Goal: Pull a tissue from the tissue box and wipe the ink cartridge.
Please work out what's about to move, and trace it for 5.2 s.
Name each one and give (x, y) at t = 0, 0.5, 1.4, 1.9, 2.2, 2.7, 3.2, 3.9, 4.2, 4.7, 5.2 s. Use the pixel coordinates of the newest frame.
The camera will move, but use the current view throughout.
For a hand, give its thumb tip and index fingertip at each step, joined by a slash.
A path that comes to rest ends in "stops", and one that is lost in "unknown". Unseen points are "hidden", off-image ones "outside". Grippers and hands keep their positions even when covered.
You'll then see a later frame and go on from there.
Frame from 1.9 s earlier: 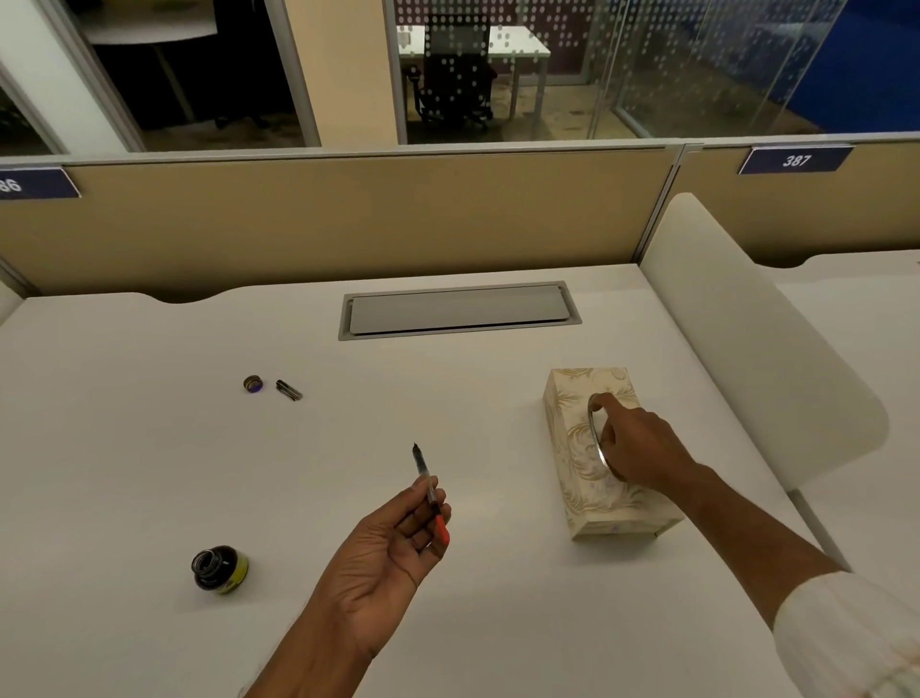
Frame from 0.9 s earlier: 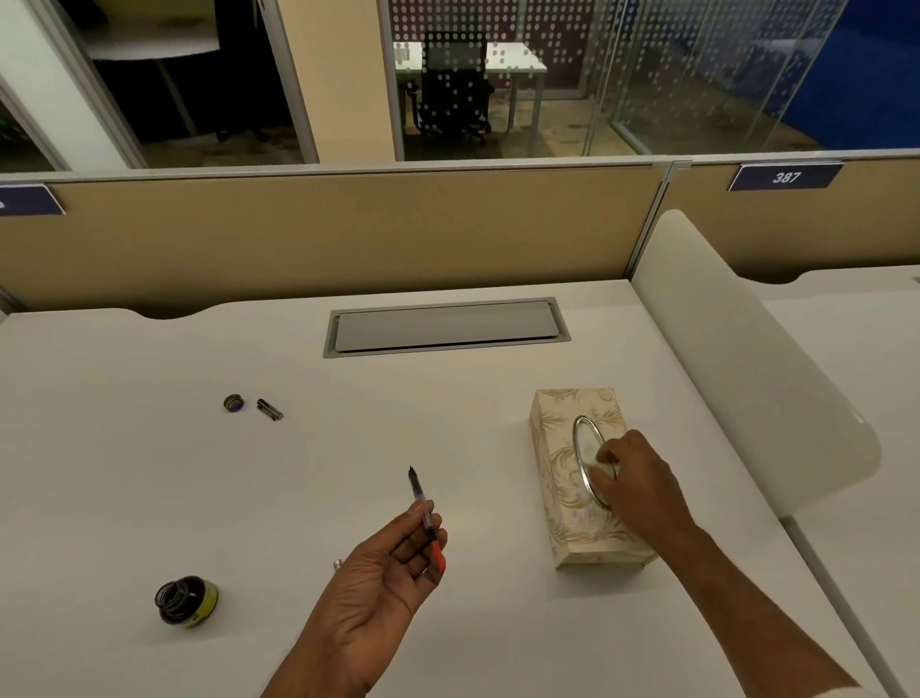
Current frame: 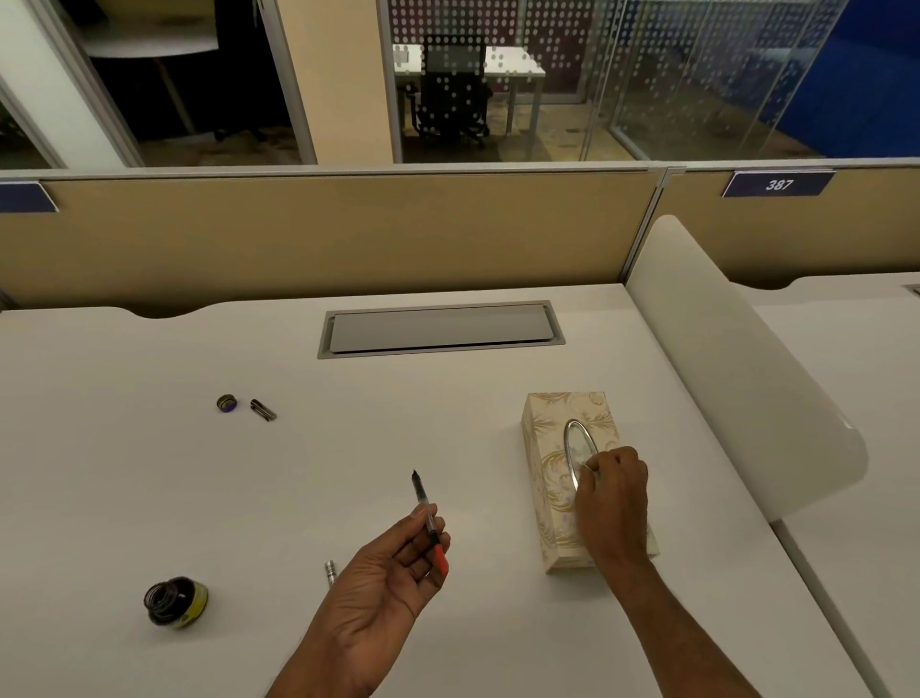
pen nib section with red-ended ink cartridge: (430, 522) (455, 512) (546, 489) (548, 486) (549, 487) stops
white tissue: hidden (581, 459) (584, 456) (583, 454) (585, 454) (587, 457) (588, 460) (597, 462) (602, 464) (614, 460) (599, 450)
left hand: (434, 516)/(446, 510) (459, 511)/(468, 511) (549, 482)/(557, 476) (553, 480)/(559, 478) (554, 479)/(560, 478) (557, 482)/(562, 483) (557, 482)/(563, 482) (556, 482)/(564, 484) stops
right hand: (591, 474)/(587, 478) (597, 469)/(595, 468) (593, 470)/(592, 470) (595, 472)/(594, 469) (597, 463)/(595, 464) (603, 464)/(604, 459) (593, 471)/(598, 473) (609, 449)/(601, 458) (619, 448)/(613, 456) (640, 448)/(628, 440) (577, 458)/(600, 466)

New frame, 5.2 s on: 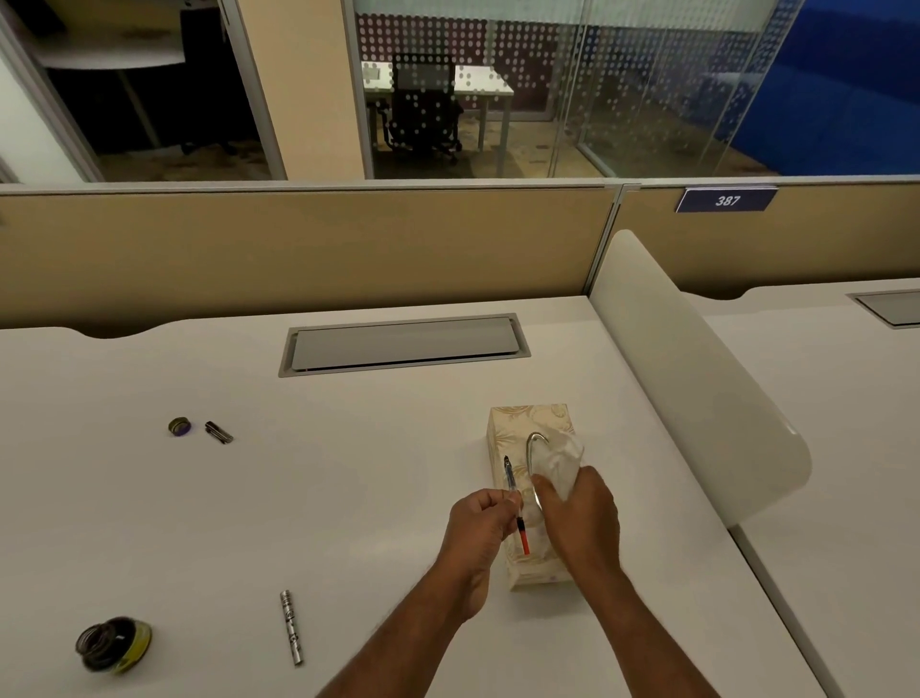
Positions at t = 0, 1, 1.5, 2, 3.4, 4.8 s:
pen nib section with red-ended ink cartridge: (516, 505) (518, 506) (514, 506) (467, 502) (254, 619) (181, 681)
white tissue: (559, 463) (585, 464) (583, 451) (535, 463) (310, 634) (289, 640)
left hand: (516, 496)/(526, 505) (519, 499)/(527, 510) (516, 502)/(525, 510) (474, 504)/(483, 497) (245, 618)/(284, 594) (165, 685)/(230, 646)
right hand: (537, 472)/(561, 479) (564, 470)/(561, 458) (577, 440)/(574, 430) (525, 458)/(521, 445) (289, 565)/(284, 562) (312, 601)/(288, 558)

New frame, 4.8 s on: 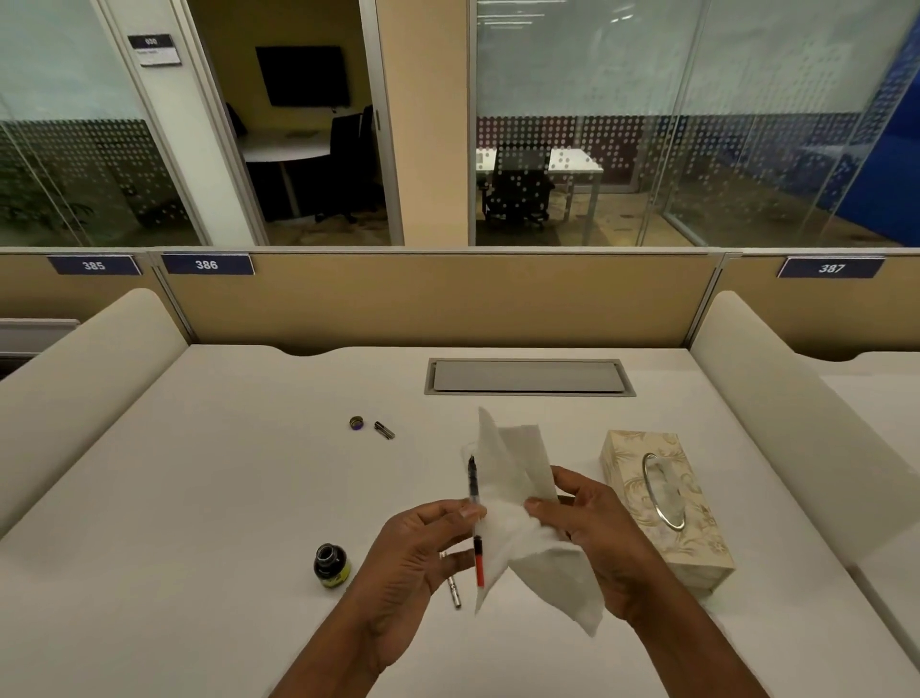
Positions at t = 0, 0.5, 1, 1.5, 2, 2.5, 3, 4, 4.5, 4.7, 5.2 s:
pen nib section with red-ended ink cartridge: (476, 521) (472, 521) (503, 540) (501, 543) (504, 554) (505, 560) (494, 554) (470, 572) (463, 541) (470, 569) (468, 555)
white tissue: (526, 518) (511, 522) (514, 524) (518, 525) (519, 533) (518, 533) (535, 497) (488, 540) (495, 510) (492, 517) (481, 549)
left hand: (478, 514)/(493, 514) (488, 510)/(491, 495) (506, 529)/(516, 535) (505, 532)/(511, 541) (512, 535)/(522, 542) (516, 544)/(523, 553) (505, 545)/(512, 548) (482, 545)/(492, 546) (464, 555)/(468, 567) (489, 572)/(479, 553) (478, 554)/(480, 537)
right hand: (529, 506)/(515, 476) (536, 480)/(519, 488) (524, 499)/(526, 468) (534, 491)/(510, 489) (517, 493)/(498, 491) (520, 493)/(502, 491) (558, 464)/(541, 460) (491, 493)/(477, 489) (517, 480)/(499, 465) (517, 490)/(497, 474) (511, 509)/(480, 502)

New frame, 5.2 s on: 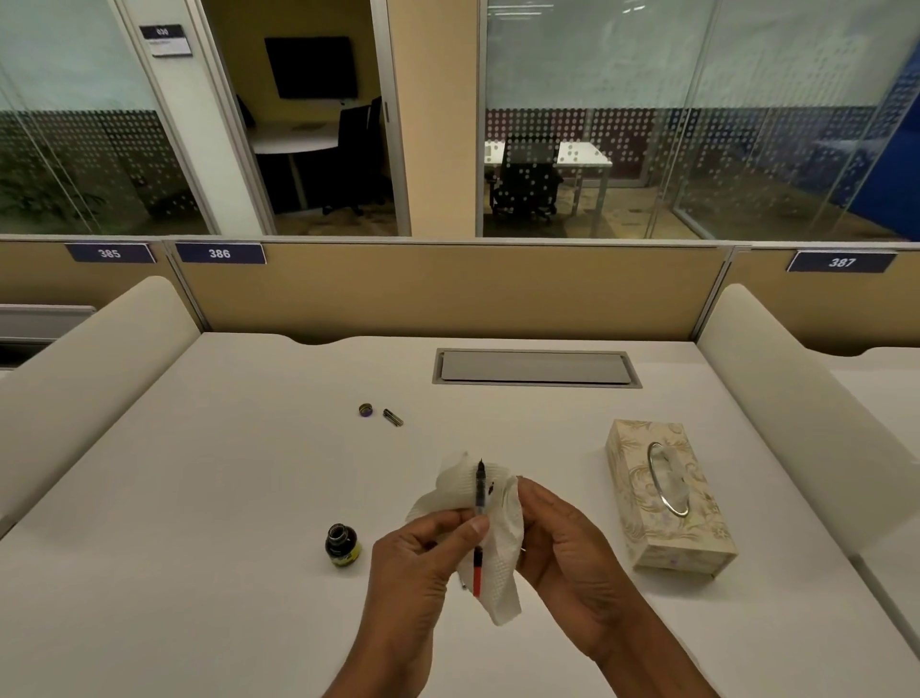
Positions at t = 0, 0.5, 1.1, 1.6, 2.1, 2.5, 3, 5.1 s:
pen nib section with red-ended ink cartridge: (479, 528) (475, 534) (476, 535) (482, 544) (485, 555) (476, 560) (472, 561) (380, 597)
white tissue: (490, 525) (484, 518) (486, 516) (494, 512) (501, 523) (492, 530) (490, 527) (378, 650)
left hand: (488, 526)/(490, 512) (486, 532)/(489, 524) (482, 533)/(485, 531) (493, 531)/(496, 528) (494, 534)/(503, 533) (488, 544)/(493, 546) (485, 542)/(490, 546) (382, 589)/(395, 575)
right hand: (519, 487)/(490, 481) (516, 499)/(504, 496) (519, 479)/(489, 476) (501, 483)/(484, 481) (505, 481)/(491, 478) (497, 492)/(485, 487) (503, 485)/(488, 480) (425, 591)/(421, 588)

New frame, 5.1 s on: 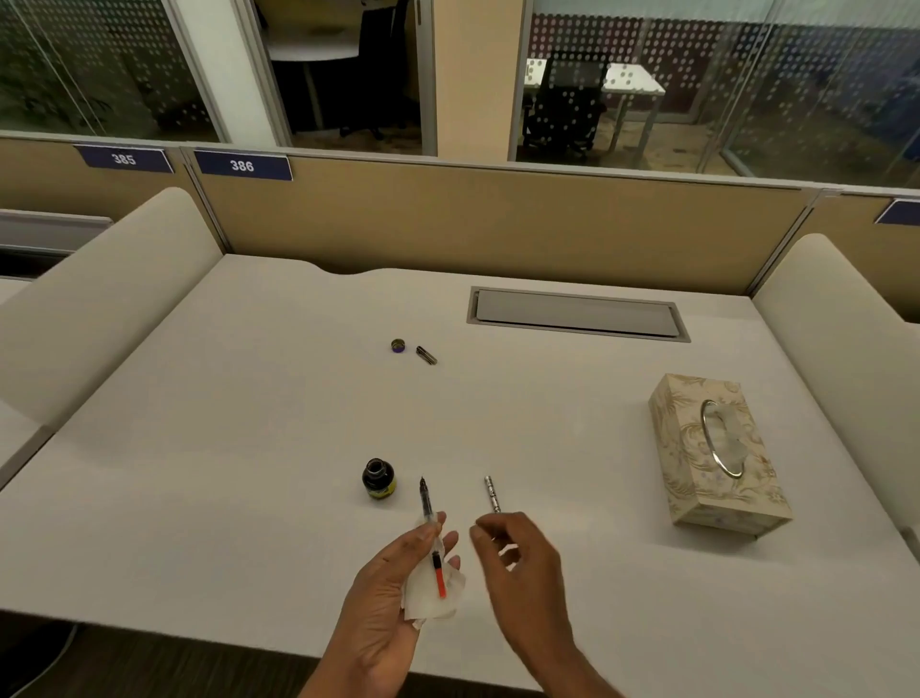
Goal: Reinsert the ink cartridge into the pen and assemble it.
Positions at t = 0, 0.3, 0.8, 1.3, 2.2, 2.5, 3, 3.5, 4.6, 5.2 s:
pen nib section with red-ended ink cartridge: (433, 537) (439, 507) (440, 488) (468, 444) (517, 415) (538, 405) (540, 381) (532, 397) (513, 391) (510, 386)
white tissue: (433, 587) (439, 553) (438, 534) (470, 491) (522, 464) (542, 477) (537, 454) (529, 460) (514, 457) (509, 452)
silver patterned pen barrel: (493, 498) (493, 498) (493, 490) (507, 512) (559, 482) (571, 455) (565, 432) (589, 446) (571, 435) (557, 432)
left hand: (436, 529)/(448, 516) (443, 507)/(453, 497) (446, 490)/(458, 483) (469, 443)/(483, 439) (523, 417)/(530, 411) (551, 427)/(552, 415) (541, 391)/(552, 380) (550, 407)/(540, 389) (526, 407)/(526, 386) (522, 404)/(522, 381)
right hand: (476, 533)/(473, 530) (502, 509)/(508, 508) (497, 500)/(501, 511) (507, 541)/(516, 552) (552, 510)/(562, 520) (565, 482)/(567, 489) (562, 463)/(560, 461) (564, 454)/(571, 448) (558, 436)/(555, 448) (550, 434)/(543, 440)

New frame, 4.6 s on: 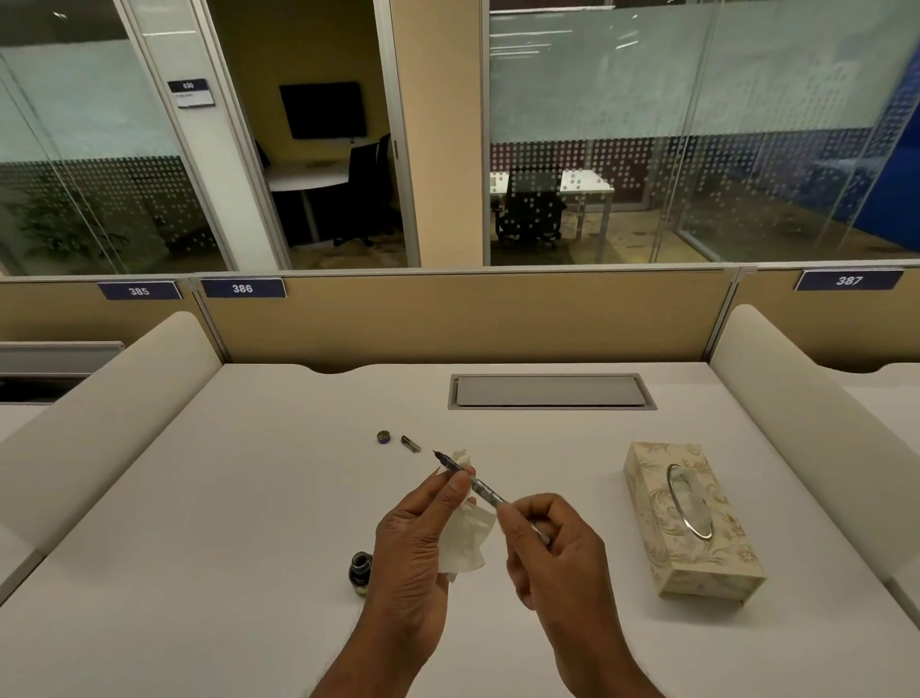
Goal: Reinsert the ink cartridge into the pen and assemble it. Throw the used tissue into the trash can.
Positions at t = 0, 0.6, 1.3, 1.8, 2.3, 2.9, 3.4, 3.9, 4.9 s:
pen nib section with red-ended ink cartridge: (460, 472) (456, 469) (456, 473) (453, 477) (444, 485) (434, 512) (448, 521) (451, 555) (456, 572)
white tissue: (463, 531) (457, 527) (454, 532) (449, 538) (441, 547) (429, 563) (420, 573) (409, 598) (418, 612)
silver patterned pen barrel: (503, 507) (491, 504) (481, 511) (479, 514) (468, 520) (456, 552) (463, 553) (463, 583) (470, 602)
left hand: (467, 485)/(473, 467) (463, 483)/(467, 463) (460, 487)/(464, 466) (457, 492)/(464, 471) (452, 503)/(457, 477) (439, 522)/(448, 501) (427, 536)/(433, 520) (419, 581)/(427, 563) (413, 598)/(429, 577)
right hand: (502, 509)/(502, 520) (493, 508)/(489, 514) (488, 511)/(482, 529) (475, 517)/(478, 531) (467, 527)/(468, 546) (453, 549)/(449, 569) (458, 558)/(452, 562) (459, 577)/(457, 579) (465, 592)/(468, 597)

